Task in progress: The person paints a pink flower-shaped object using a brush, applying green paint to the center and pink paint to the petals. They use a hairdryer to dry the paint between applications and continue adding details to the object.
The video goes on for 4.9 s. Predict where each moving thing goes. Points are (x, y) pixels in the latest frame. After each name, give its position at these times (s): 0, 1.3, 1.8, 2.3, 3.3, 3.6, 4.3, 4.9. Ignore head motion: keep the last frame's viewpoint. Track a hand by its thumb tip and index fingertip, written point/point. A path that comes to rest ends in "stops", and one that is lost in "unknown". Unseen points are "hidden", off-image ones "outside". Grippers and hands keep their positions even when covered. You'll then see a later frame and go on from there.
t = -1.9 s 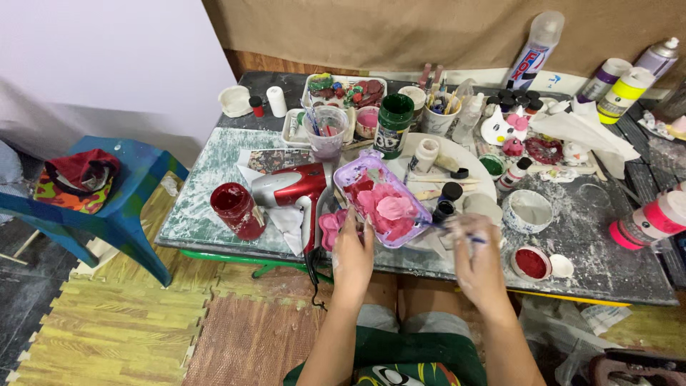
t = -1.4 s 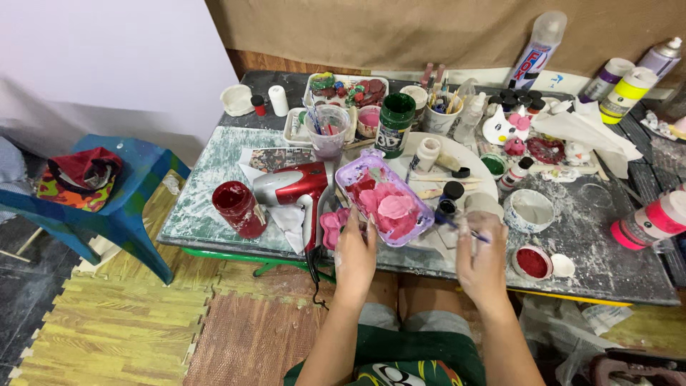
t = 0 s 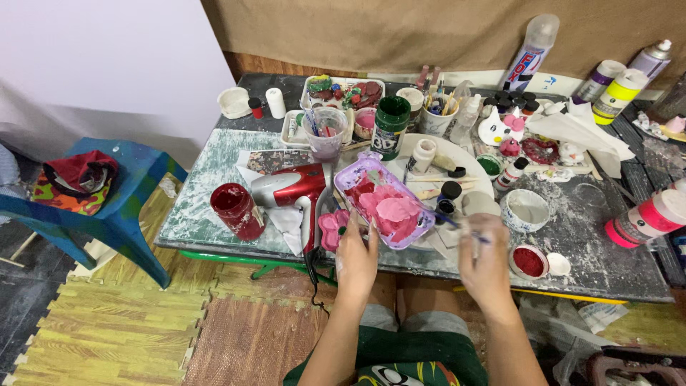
blue-handled paintbrush: (452, 223) (458, 226) (445, 232) (447, 236) (452, 242) stops
pink flower-shaped ornament: (333, 229) (333, 229) (333, 229) (337, 233) (359, 248) (389, 237) (348, 232) (331, 228)
left hand: (372, 228)/(353, 212) (365, 228)/(329, 205) (348, 260)/(326, 200) (347, 256)/(331, 201) (379, 274)/(349, 217) (395, 271)/(372, 204) (327, 225)/(357, 201) (309, 229)/(333, 203)
right hand: (463, 235)/(465, 232) (466, 234)/(466, 231) (467, 239)/(468, 230) (460, 252)/(467, 241) (379, 276)/(405, 220) (395, 266)/(425, 218) (374, 266)/(386, 216) (466, 261)/(480, 233)

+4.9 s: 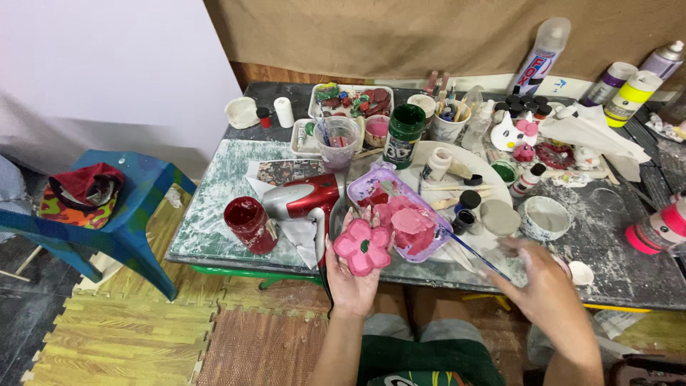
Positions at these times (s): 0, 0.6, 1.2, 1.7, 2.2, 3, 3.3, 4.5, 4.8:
blue-handled paintbrush: (474, 252) (472, 244) (471, 235) (451, 243) (451, 245) (469, 244) (471, 243) (473, 245) (467, 248)
pink flower-shaped ornament: (363, 246) (367, 245) (367, 245) (368, 244) (370, 245) (368, 249) (353, 255) (370, 244) (362, 243)
left hand: (327, 240)/(351, 214) (332, 238)/(354, 213) (332, 238)/(354, 214) (333, 239)/(355, 215) (334, 238)/(357, 215) (331, 243)/(354, 217) (320, 258)/(337, 232) (353, 230)/(336, 216) (355, 234)/(350, 215)
right hand: (489, 270)/(503, 241) (483, 255)/(481, 257) (490, 248)/(486, 256) (479, 253)/(474, 258) (474, 252)/(472, 261) (486, 252)/(484, 265) (489, 252)/(484, 262) (487, 255)/(477, 262) (480, 256)/(477, 263)

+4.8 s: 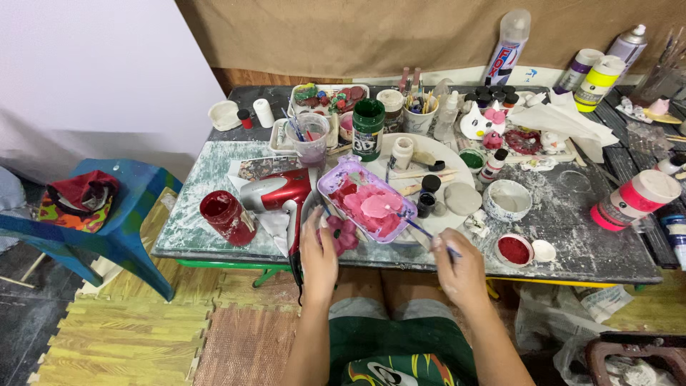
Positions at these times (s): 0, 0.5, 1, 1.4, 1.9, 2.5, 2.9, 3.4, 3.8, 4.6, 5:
blue-handled paintbrush: (424, 233) (422, 235) (409, 236) (406, 240) (455, 236) (564, 235) (573, 242) (551, 224) (586, 243) (603, 251) (519, 247)
crumpled white tissue: (477, 225) (477, 225) (477, 225) (477, 225) (477, 225) (477, 225) (492, 228) (485, 250) (479, 250) (510, 251) (497, 232)
left hand: (322, 226)/(318, 209) (361, 235)/(331, 214) (365, 234)/(337, 214) (365, 233)/(338, 213) (367, 242)/(337, 219) (481, 259)/(486, 238) (482, 247)/(486, 234) (457, 254)/(453, 246) (451, 235)/(449, 230) (487, 253)/(487, 248) (478, 239)/(481, 225)
right hand: (436, 239)/(435, 246) (437, 253)/(438, 244) (425, 254)/(427, 244) (423, 254)/(425, 248) (478, 243)/(466, 257) (588, 284)/(564, 277) (579, 288)/(566, 290) (512, 254)/(514, 254) (504, 272)/(535, 285) (551, 257)/(561, 276) (532, 291)/(514, 308)

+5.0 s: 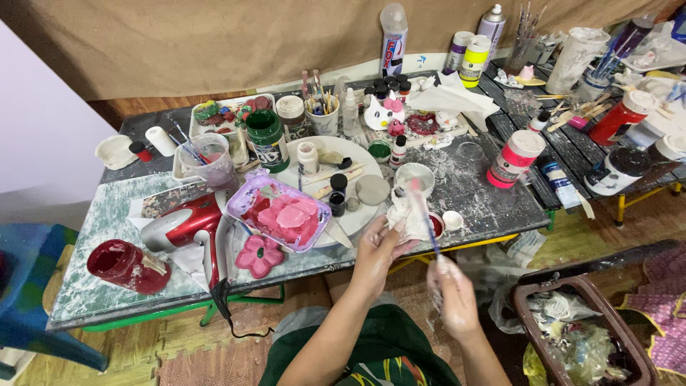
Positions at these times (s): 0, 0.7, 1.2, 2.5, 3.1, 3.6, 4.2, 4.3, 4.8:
blue-handled paintbrush: (430, 227) (419, 247) (409, 258) (449, 259) (463, 219) (473, 190) (374, 220) (368, 201) (346, 195)
crumpled white tissue: (408, 218) (416, 214) (395, 201) (454, 217) (490, 232) (477, 302) (477, 302) (477, 302) hidden
left hand: (393, 228)/(395, 214) (407, 220)/(411, 216) (383, 198)/(388, 192) (429, 214)/(430, 210) (474, 236)/(473, 226) (386, 234)/(384, 217) (302, 274)/(313, 258) (268, 274)/(279, 260) (264, 270)/(236, 251)
right hand: (446, 265)/(436, 285) (426, 275)/(417, 265) (427, 293)/(413, 287) (459, 285)/(440, 300) (546, 242)/(524, 248) (463, 213)/(443, 218) (349, 254)/(366, 233) (355, 223)/(367, 227) (372, 234)/(347, 218)

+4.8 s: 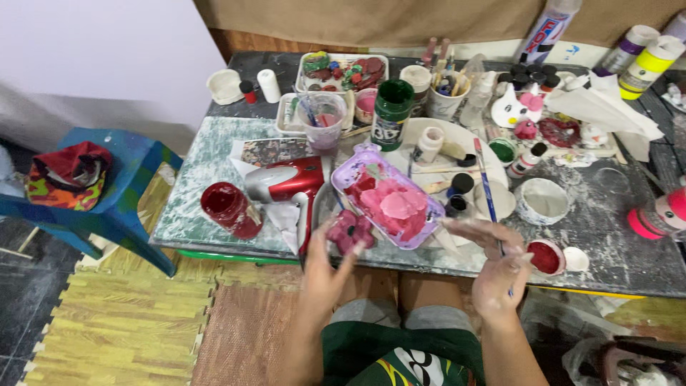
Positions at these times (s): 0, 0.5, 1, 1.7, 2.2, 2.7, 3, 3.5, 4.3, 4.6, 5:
blue-handled paintbrush: (490, 204) (493, 236) (480, 223) (452, 216) (477, 210) (453, 222) (460, 216) (464, 219) (461, 219) (459, 225) (455, 224)
pink flower-shaped ornament: (349, 232) (345, 236) (324, 264) (330, 239) (332, 237) (336, 234) (340, 229) (340, 230) (342, 235) stops
left hand: (358, 250)/(332, 221) (374, 246)/(335, 211) (373, 264)/(317, 232) (378, 234)/(315, 206) (378, 235)/(316, 204) (378, 230)/(323, 198) (381, 227)/(327, 196) (382, 227)/(328, 195) stops
right hand: (521, 262)/(476, 227) (510, 232)/(490, 232) (471, 219)/(476, 219) (440, 211)/(444, 208) (477, 204)/(479, 212) (443, 214)/(447, 217) (454, 211)/(457, 210) (459, 218)/(459, 216) (462, 212)/(465, 215) (456, 217)/(457, 218) (451, 227)/(449, 216)

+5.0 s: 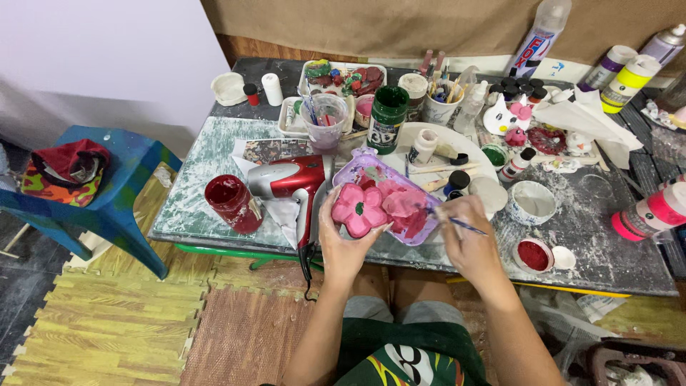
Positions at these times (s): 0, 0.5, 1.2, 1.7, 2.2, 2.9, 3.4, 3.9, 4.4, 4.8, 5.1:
blue-handled paintbrush: (450, 220) (449, 216) (475, 217) (446, 233) (571, 293) (526, 263) (541, 256) (515, 252) (533, 296) (504, 317) (489, 312)
pink flower-shaped ornament: (359, 209) (359, 209) (359, 209) (365, 210) (409, 244) (458, 246) (468, 254) (426, 251) (426, 259) stops
left hand: (385, 225)/(334, 191) (385, 225)/(335, 190) (387, 224)/(337, 189) (392, 229)/(342, 192) (438, 278)/(376, 214) (475, 308)/(410, 224) (381, 315)/(380, 235) (388, 228)/(436, 227) (382, 244)/(424, 217) (379, 251)/(409, 223) (385, 254)/(419, 219)
right hand: (446, 222)/(445, 212) (447, 216)/(449, 214) (467, 209)/(468, 221) (444, 233)/(444, 228) (589, 306)/(590, 302) (479, 281)/(516, 282) (452, 286)/(510, 274) (457, 285)/(493, 269) (539, 307)/(551, 304) (507, 327)/(527, 327) (493, 325)/(510, 325)

